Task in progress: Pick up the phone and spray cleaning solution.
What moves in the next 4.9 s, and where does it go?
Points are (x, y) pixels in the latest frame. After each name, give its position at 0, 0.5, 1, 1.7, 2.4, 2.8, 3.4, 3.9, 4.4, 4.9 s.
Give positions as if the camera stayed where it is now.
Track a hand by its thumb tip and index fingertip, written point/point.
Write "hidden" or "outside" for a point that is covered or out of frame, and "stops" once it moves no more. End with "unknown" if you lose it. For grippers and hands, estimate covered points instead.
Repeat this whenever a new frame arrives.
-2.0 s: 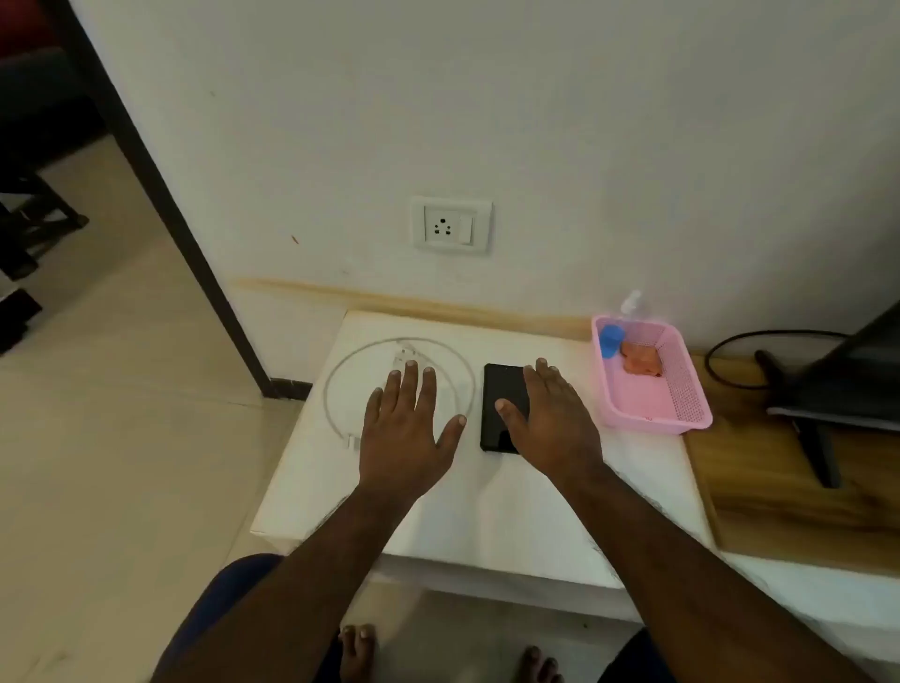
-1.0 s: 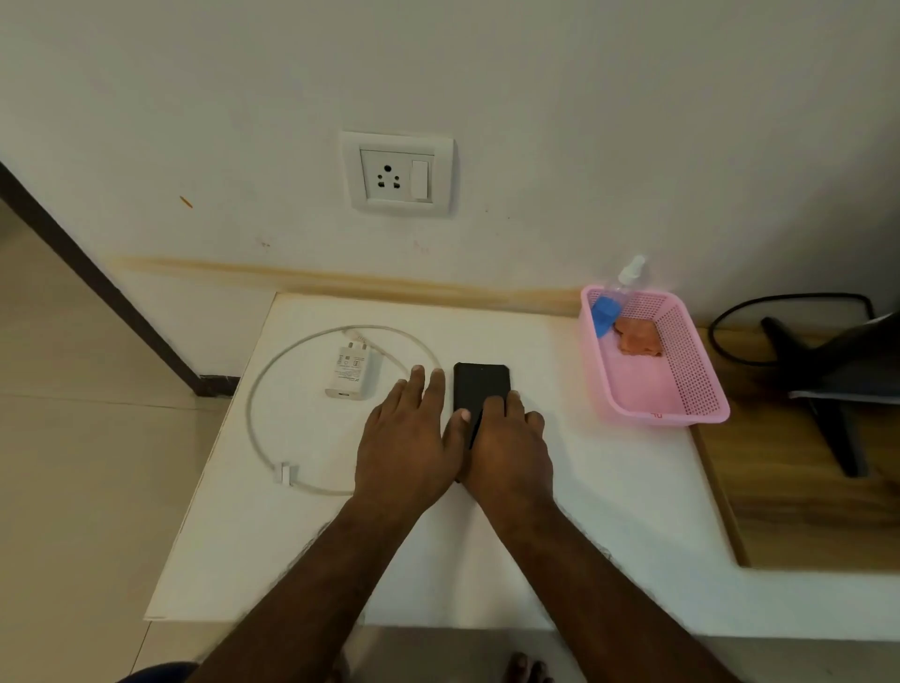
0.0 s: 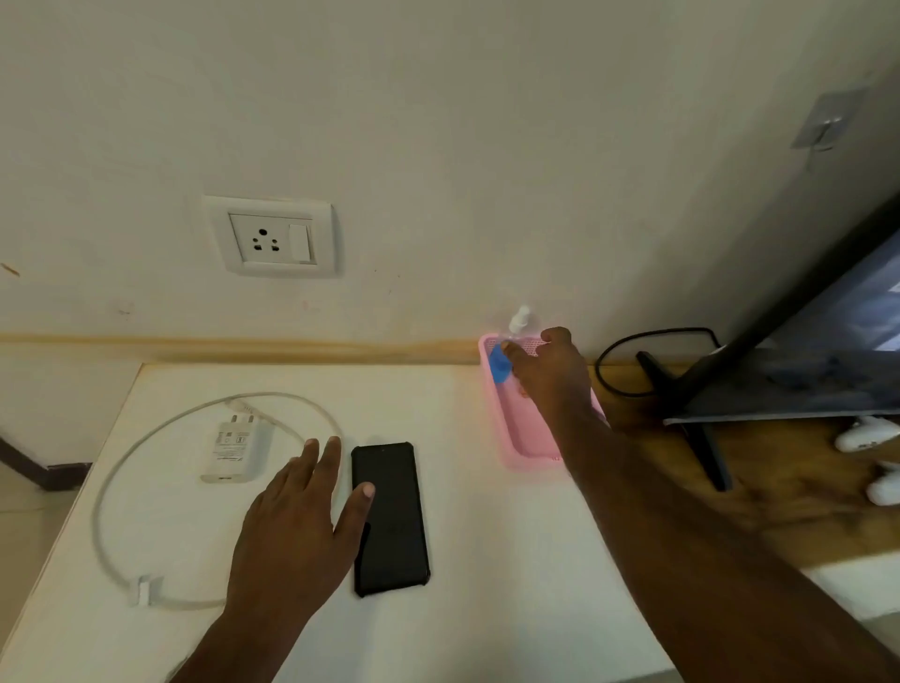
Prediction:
spray bottle of blue cleaner: (508, 348) (510, 347) (422, 419) (377, 478) (369, 468) (370, 479) (378, 455) (399, 449) stops
small clear bottle cap: (523, 315) (526, 313) (431, 360) (347, 421) (343, 430) (396, 418) (469, 402) hidden hidden hidden
pink plastic basket: (532, 408) (532, 408) (532, 408) (532, 408) (532, 408) (532, 408) (532, 408) (532, 408) (544, 403) (552, 471)
left hand: (363, 486)/(331, 437) (359, 482)/(323, 432) (349, 459)/(345, 421) (341, 424)/(365, 420) (335, 425)/(361, 421) (369, 446)/(401, 474) (347, 436)/(408, 439) (419, 482)/(403, 437) (406, 479)/(399, 431) (409, 484)/(400, 434)
right hand: (506, 338)/(538, 343) (496, 342)/(515, 341) (400, 423)/(420, 390) (354, 493)/(365, 456) (349, 483)/(369, 436) (387, 447)/(371, 417) (453, 406)/(462, 376) (529, 416)/(527, 401) (506, 470)/(517, 444) (528, 559)/(521, 537)

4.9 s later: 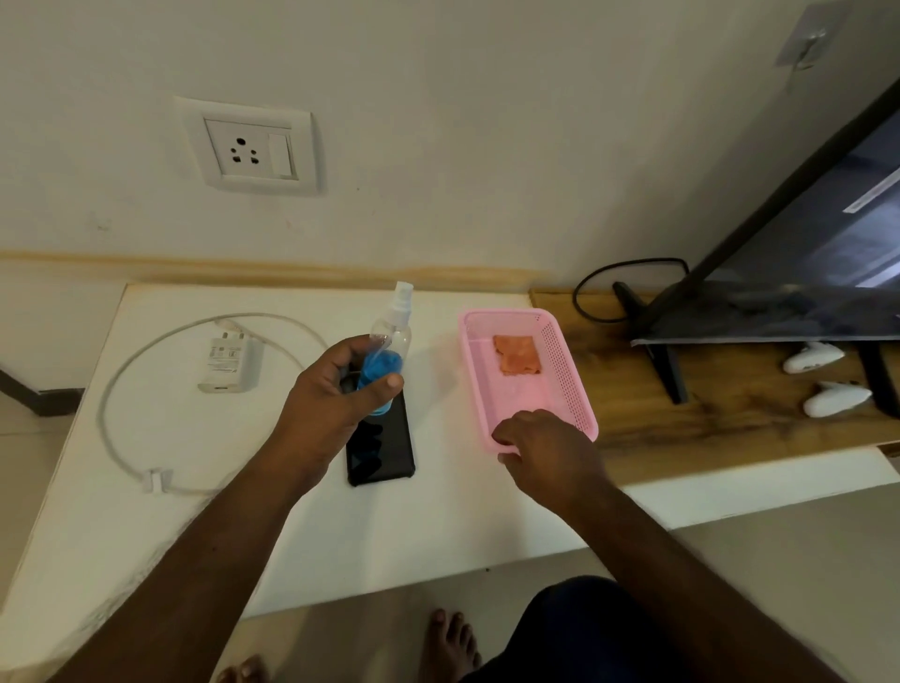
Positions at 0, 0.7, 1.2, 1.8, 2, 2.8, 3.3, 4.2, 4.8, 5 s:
black smartphone: (380, 435) (380, 435) (377, 415) (381, 406) (383, 401) (355, 372) (324, 352) (357, 376) (356, 376) (348, 370)
spray bottle of blue cleaner: (385, 355) (397, 364) (440, 352) (423, 407) (426, 404) (427, 374) (415, 344) (417, 365) (417, 364) (425, 361)
left hand: (395, 381)/(386, 341) (406, 385)/(393, 350) (401, 441)/(348, 429) (413, 448)/(349, 424) (410, 408)/(367, 410) (303, 346)/(378, 350) (280, 323)/(358, 320) (321, 344)/(375, 358) (315, 346)/(371, 357) (302, 337)/(370, 344)
right hand: (502, 455)/(496, 438) (381, 366)/(388, 336) (425, 340)/(439, 339) (395, 388)/(411, 386) (397, 385)/(410, 387) (404, 351)/(393, 351) (406, 307)/(430, 253) (387, 374)/(401, 291) (387, 370)/(401, 291) (394, 361)/(414, 282)

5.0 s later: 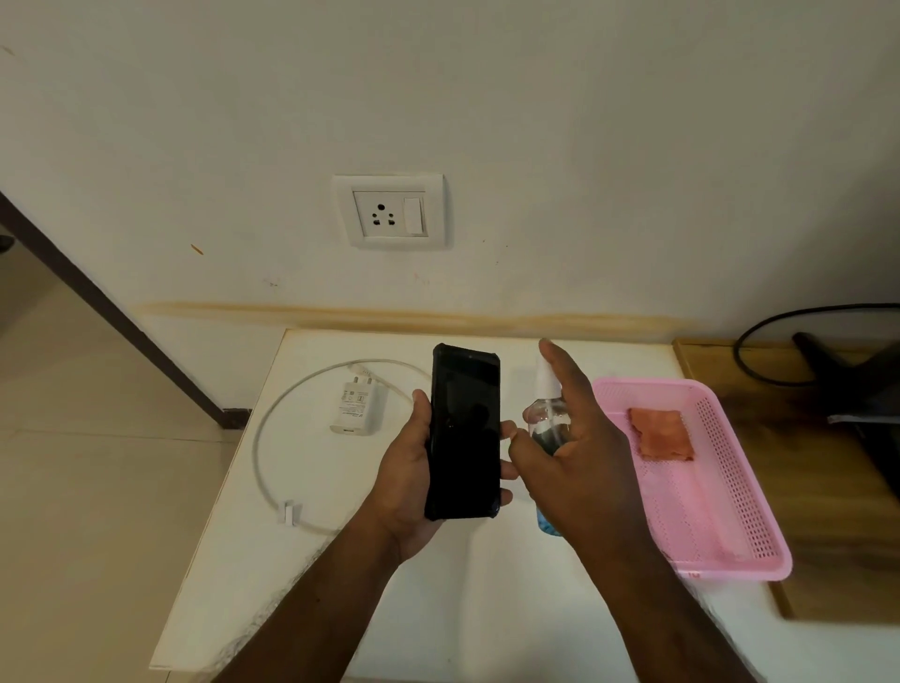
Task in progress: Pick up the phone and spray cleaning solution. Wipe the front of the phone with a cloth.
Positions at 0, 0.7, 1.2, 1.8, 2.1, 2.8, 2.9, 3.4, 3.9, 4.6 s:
black smartphone: (464, 432) (447, 420) (428, 410) (418, 404) (423, 407) (460, 428) stops
spray bottle of blue cleaner: (550, 437) (550, 439) (511, 460) (533, 454) (547, 443) (563, 425) (559, 424) (551, 432) (556, 420) (556, 420)
orange cloth: (661, 434) (661, 434) (661, 434) (661, 434) (661, 434) (661, 434) (661, 434) (661, 434) (661, 434) (651, 417)
left hand: (422, 394)/(489, 404) (399, 385)/(475, 388) (379, 384)/(454, 386) (366, 379)/(449, 381) (372, 379)/(451, 383) (417, 391)/(491, 399) (420, 392)/(492, 400) (416, 396)/(488, 403) (406, 391)/(477, 396) (411, 392)/(480, 397)
right hand: (513, 431)/(540, 347) (518, 432)/(544, 352) (488, 469)/(483, 389) (506, 463)/(506, 382) (519, 440)/(540, 361) (534, 414)/(572, 374) (531, 418)/(567, 379) (532, 428)/(561, 397) (611, 432)/(657, 371) (654, 425)/(656, 426)

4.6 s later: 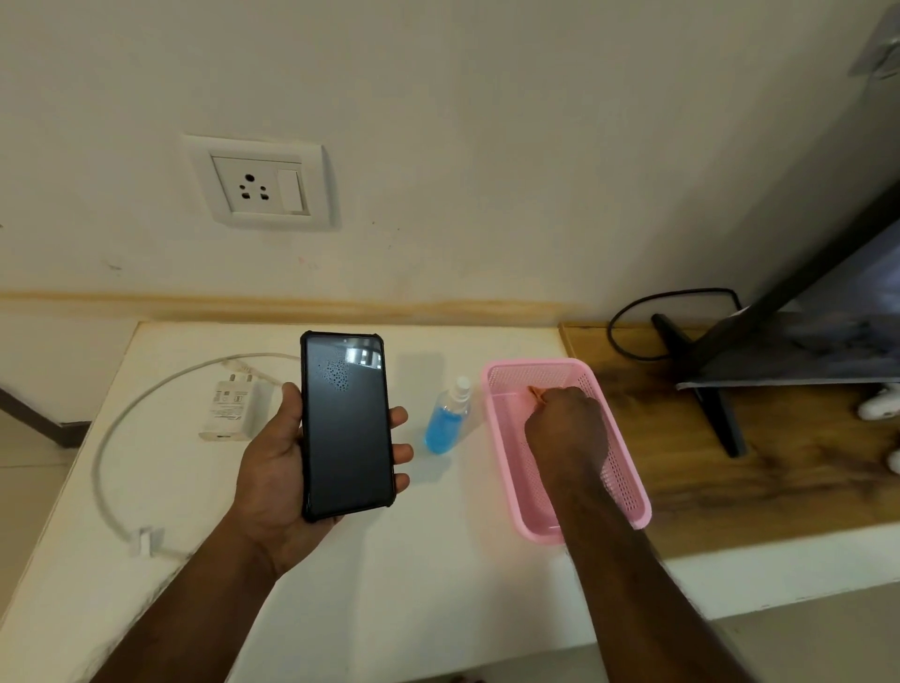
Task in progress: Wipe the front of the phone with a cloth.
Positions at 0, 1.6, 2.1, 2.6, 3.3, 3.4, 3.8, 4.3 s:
black smartphone: (347, 425) (347, 434) (337, 438) (327, 435) (356, 436) (346, 433) (340, 433) (317, 427)
orange cloth: (540, 396) (303, 358) (314, 361) (305, 367) (367, 350) (336, 353) (331, 361) (299, 379)
left hand: (294, 387)/(373, 387) (309, 403)/(386, 413) (307, 400)/(382, 404) (289, 392)/(353, 382) (319, 400)/(390, 404) (315, 399)/(382, 398) (309, 396)/(384, 397) (284, 381)/(349, 377)
right hand: (542, 402)/(544, 403) (313, 396)/(310, 344) (325, 404)/(326, 343) (346, 411)/(314, 356) (386, 388)/(362, 332) (354, 397)/(340, 346) (361, 408)/(330, 352) (313, 435)/(290, 376)

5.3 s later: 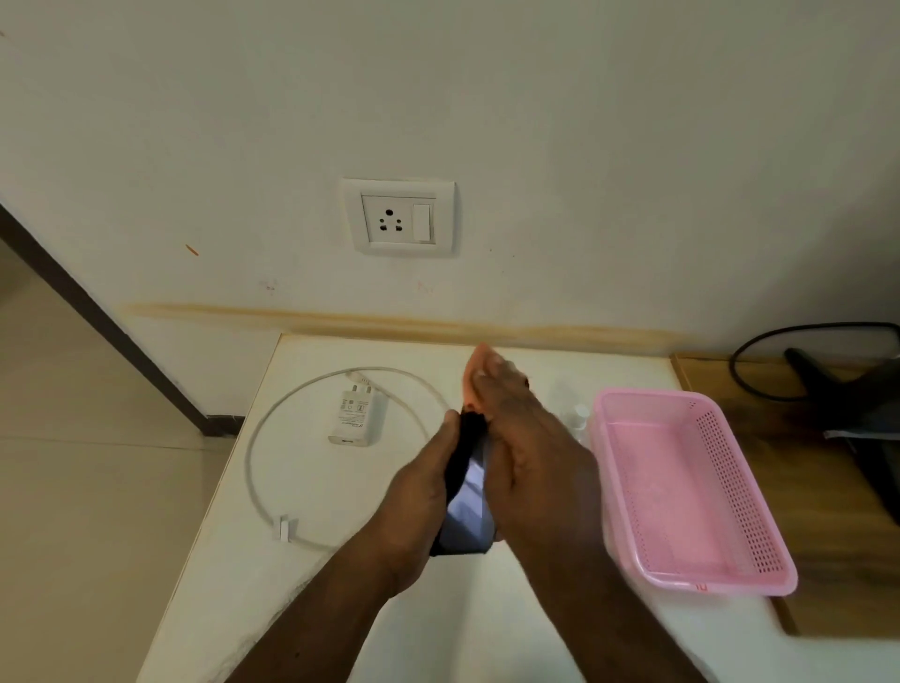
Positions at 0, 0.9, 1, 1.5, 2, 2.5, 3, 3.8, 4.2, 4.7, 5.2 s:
black smartphone: (470, 458) (430, 412) (423, 410) (460, 445) (453, 440) (433, 432) (442, 443) (439, 426) (433, 408) stops
orange cloth: (477, 377) (410, 437) (401, 444) (484, 391) (489, 393) (453, 418) (456, 412) (429, 422) (417, 435) (409, 443) (417, 433)
left hand: (451, 434)/(491, 433) (389, 389)/(447, 395) (382, 387)/(440, 391) (427, 405)/(478, 409) (413, 399)/(476, 405) (400, 392)/(454, 394) (417, 399)/(469, 409) (413, 396)/(460, 403) (396, 393)/(438, 397) (387, 394)/(434, 400) (387, 392)/(442, 394)
right hand: (499, 427)/(477, 377) (409, 508)/(399, 438) (407, 538)/(396, 454) (490, 438)/(475, 381) (492, 426)/(486, 378) (450, 471)/(447, 411) (465, 458)/(454, 405) (429, 491)/(418, 424) (415, 516)/(407, 443) (412, 518)/(400, 446) (423, 502)/(411, 429)

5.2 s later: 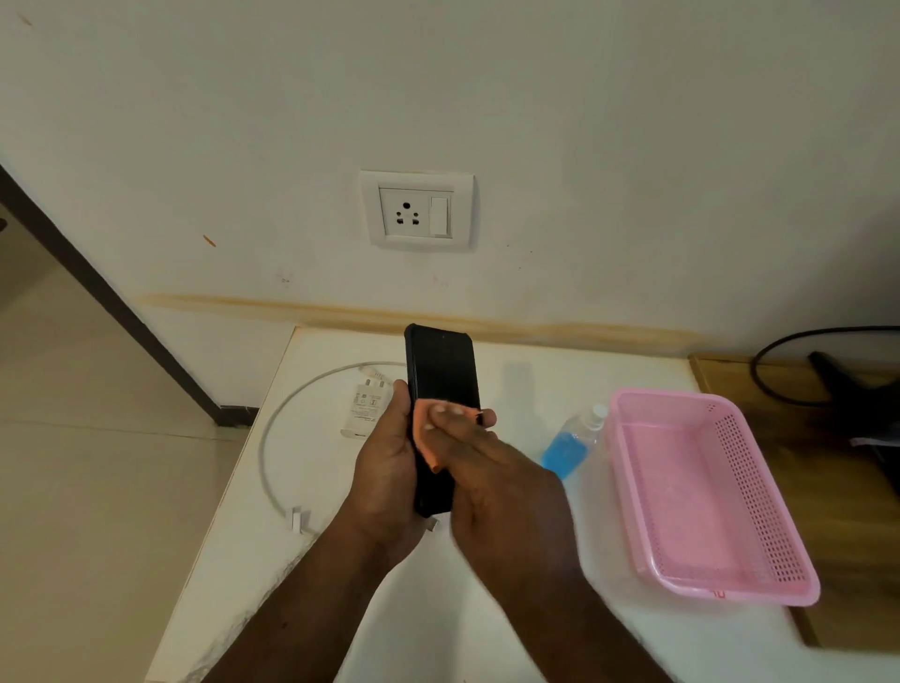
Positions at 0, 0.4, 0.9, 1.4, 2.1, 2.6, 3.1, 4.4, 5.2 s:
black smartphone: (443, 403) (434, 406) (434, 406) (426, 407) (403, 402) (387, 394) (382, 392) (468, 437) (465, 462)
orange cloth: (432, 430) (417, 444) (423, 445) (419, 448) (432, 456) (394, 474) (395, 474) (491, 412) (457, 418)
left hand: (402, 387)/(457, 390) (392, 384)/(452, 391) (388, 385)/(447, 384) (383, 382)/(448, 381) (360, 377)/(430, 370) (346, 373)/(421, 366) (337, 376)/(414, 365) (426, 400)/(486, 405) (455, 412)/(499, 430)
right hand: (436, 499)/(425, 425) (416, 537)/(411, 451) (418, 545)/(415, 461) (417, 557)/(408, 471) (411, 537)/(411, 449) (386, 639)/(396, 534) (392, 618)/(391, 519) (504, 447)/(492, 399) (458, 456)/(451, 408)

